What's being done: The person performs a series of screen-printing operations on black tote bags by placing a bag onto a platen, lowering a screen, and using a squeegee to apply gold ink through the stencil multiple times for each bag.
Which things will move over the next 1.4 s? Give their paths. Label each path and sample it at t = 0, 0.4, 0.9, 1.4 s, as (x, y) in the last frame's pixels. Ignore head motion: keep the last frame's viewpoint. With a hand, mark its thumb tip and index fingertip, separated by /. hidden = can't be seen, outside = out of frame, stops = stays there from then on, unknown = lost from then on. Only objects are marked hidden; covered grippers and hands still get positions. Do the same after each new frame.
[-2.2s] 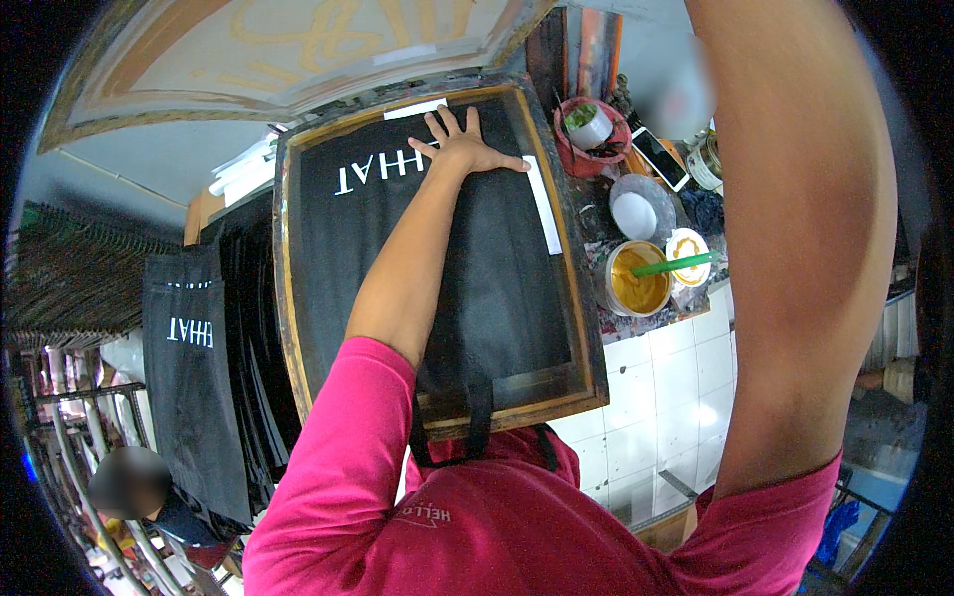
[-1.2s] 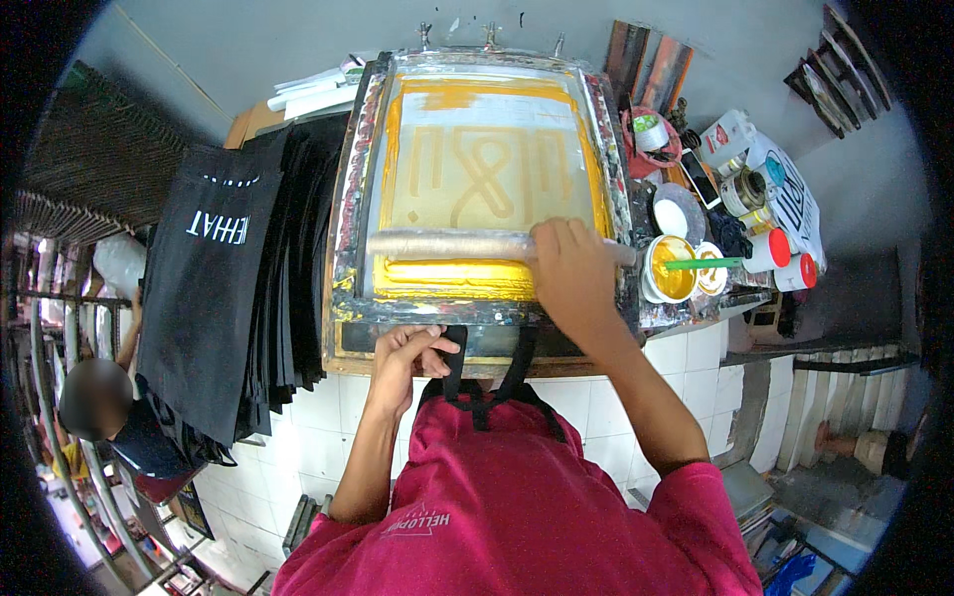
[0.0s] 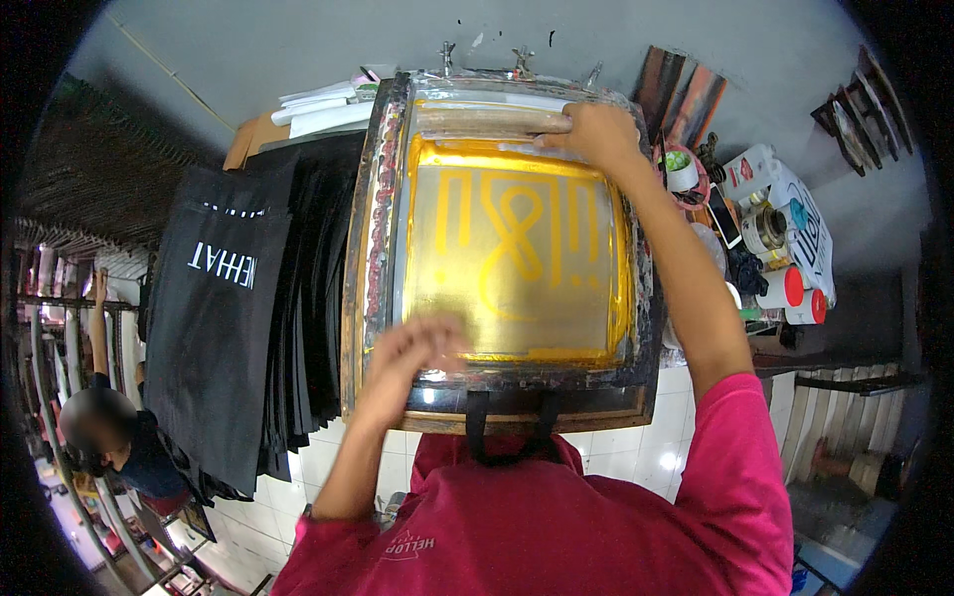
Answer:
wooden squeegee: (510, 122) (507, 165) (498, 292) (510, 356)
left hand: (439, 338)/(455, 329) (450, 177)/(439, 153) (433, 305)/(432, 277) (431, 387)/(378, 322)
right hand: (542, 143)/(570, 121) (538, 187)/(576, 164) (549, 303)/(583, 284) (561, 364)/(575, 346)

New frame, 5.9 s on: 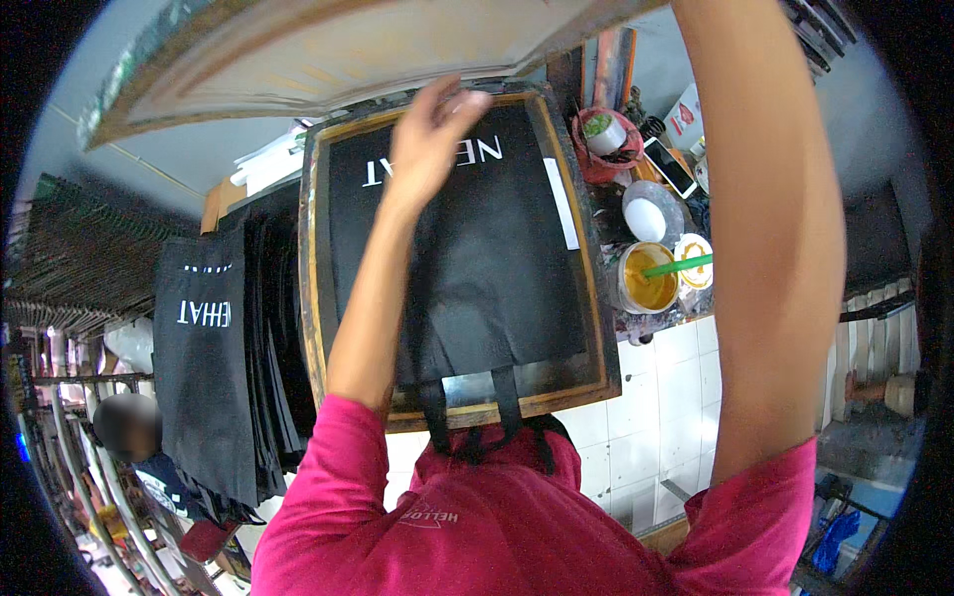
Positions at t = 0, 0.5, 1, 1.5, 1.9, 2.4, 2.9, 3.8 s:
hinged screen-printing frame: (335, 52) (428, 238) (429, 234) (440, 240) (426, 243) (426, 243) (426, 243) (355, 165)
wooden squeegee: hidden (441, 318) (441, 346) (410, 133) (411, 138) (409, 204) (432, 342) (307, 72)
left hand: (480, 106)/(454, 82) (402, 391)/(417, 388) (409, 404)/(422, 390) (396, 403)/(421, 395) (348, 240)/(344, 224) (366, 227)/(354, 208) (378, 367)/(371, 342) (250, 280)/(193, 255)
right hand: outside (490, 315)/(498, 299) (485, 339)/(493, 319) (445, 143)/(454, 111) (431, 160)/(464, 127) (443, 215)/(477, 182) (486, 338)/(505, 313) (479, 76)/(517, 32)

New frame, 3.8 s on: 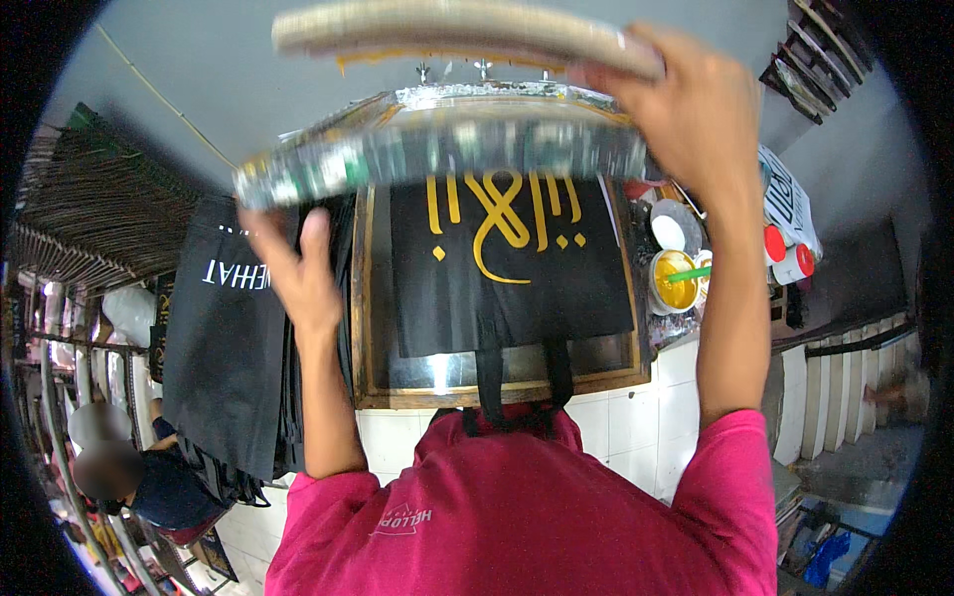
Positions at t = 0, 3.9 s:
black tote bag: (224, 331) (518, 237)
left hand: (344, 215)/(275, 185) (582, 131)/(534, 93)

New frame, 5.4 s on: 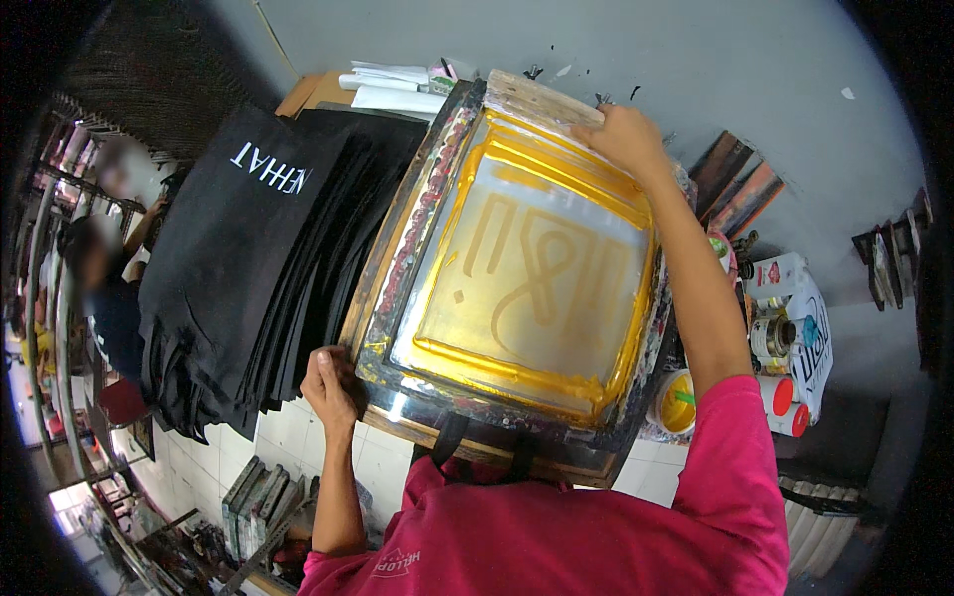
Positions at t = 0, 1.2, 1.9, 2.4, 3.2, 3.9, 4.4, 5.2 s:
wooden squeegee: (563, 113) (536, 305) (580, 146) (616, 192) (632, 322) (556, 258) (506, 398) (573, 153)
left hand: (320, 351)/(342, 352) (317, 352)/(338, 349) (314, 351)/(337, 351) (347, 355)/(356, 352) (358, 370)/(366, 363) (347, 347)/(357, 346) (321, 326)/(337, 320) (391, 239)/(396, 227)
right hand: (577, 134)/(603, 119) (555, 296)/(551, 276) (591, 167)/(618, 146) (609, 221)/(643, 225) (614, 318)/(634, 355) (571, 305)/(592, 287) (528, 417)/(533, 397) (596, 176)/(605, 155)

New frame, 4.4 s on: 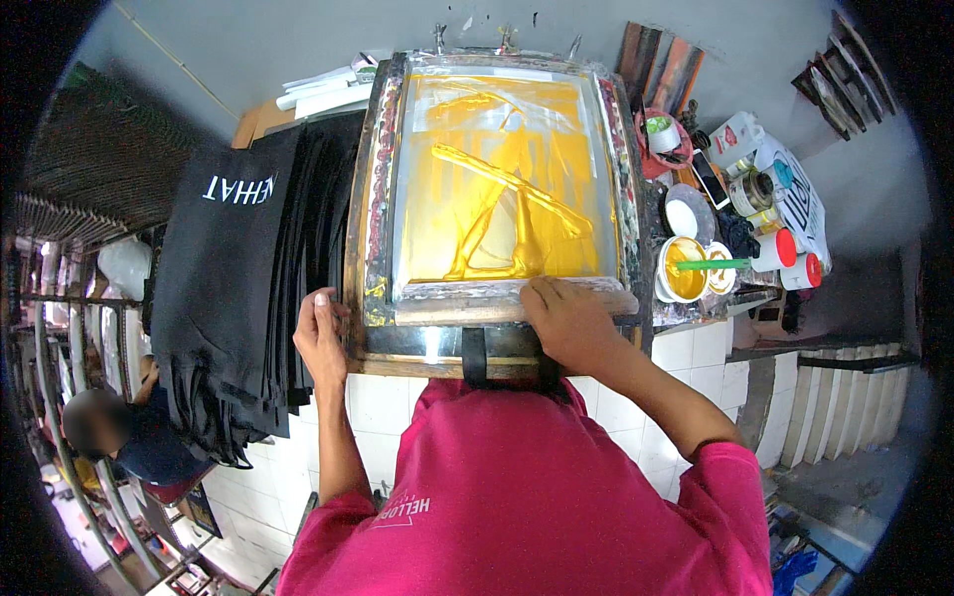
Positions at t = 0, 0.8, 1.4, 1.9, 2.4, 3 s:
hinged screen-printing frame: (502, 186) (502, 186) (502, 186) (502, 186) (502, 186) (497, 112)
wooden squeegee: (510, 302) (494, 81) (493, 113) (493, 201) (499, 303) (495, 166)
left hand: (321, 293)/(335, 290) (358, 183)/(360, 177) (446, 117)/(434, 102) (433, 211)/(429, 189) (424, 331)/(423, 291) (382, 261)/(195, 206)
right hand: (537, 314)/(534, 293) (520, 91)/(523, 73) (524, 127)/(563, 119) (533, 217)/(572, 201) (547, 323)/(567, 296) (649, 189)/(654, 153)

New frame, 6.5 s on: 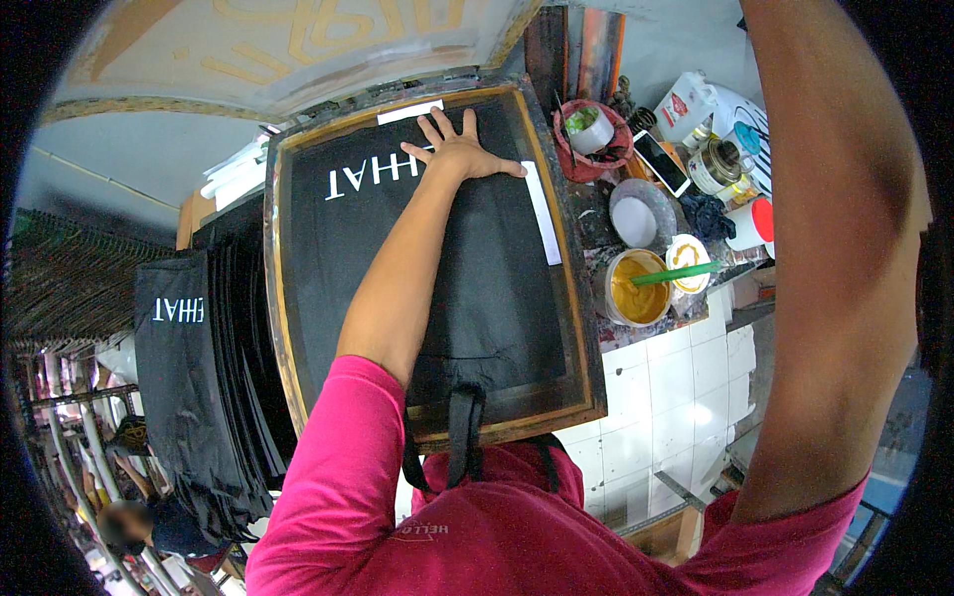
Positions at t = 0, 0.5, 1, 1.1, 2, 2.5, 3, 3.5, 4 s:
hinged screen-printing frame: hidden (244, 66) (401, 255) (402, 255) (402, 257) (386, 263) (386, 263) (386, 263) (362, 226)
wooden squeegee: hidden hidden (402, 361) (409, 369) (381, 129) (373, 184) (390, 298) (435, 377) (377, 369)
black tote bag: (440, 268) (427, 420) stops
left hand: (525, 176)/(466, 113) (484, 115)/(438, 77) (384, 418)/(400, 422) (387, 418)/(402, 417) (367, 427)/(391, 409) (320, 212)/(311, 193) (332, 324)/(324, 300) (361, 417)/(326, 375) (286, 414)/(193, 376)

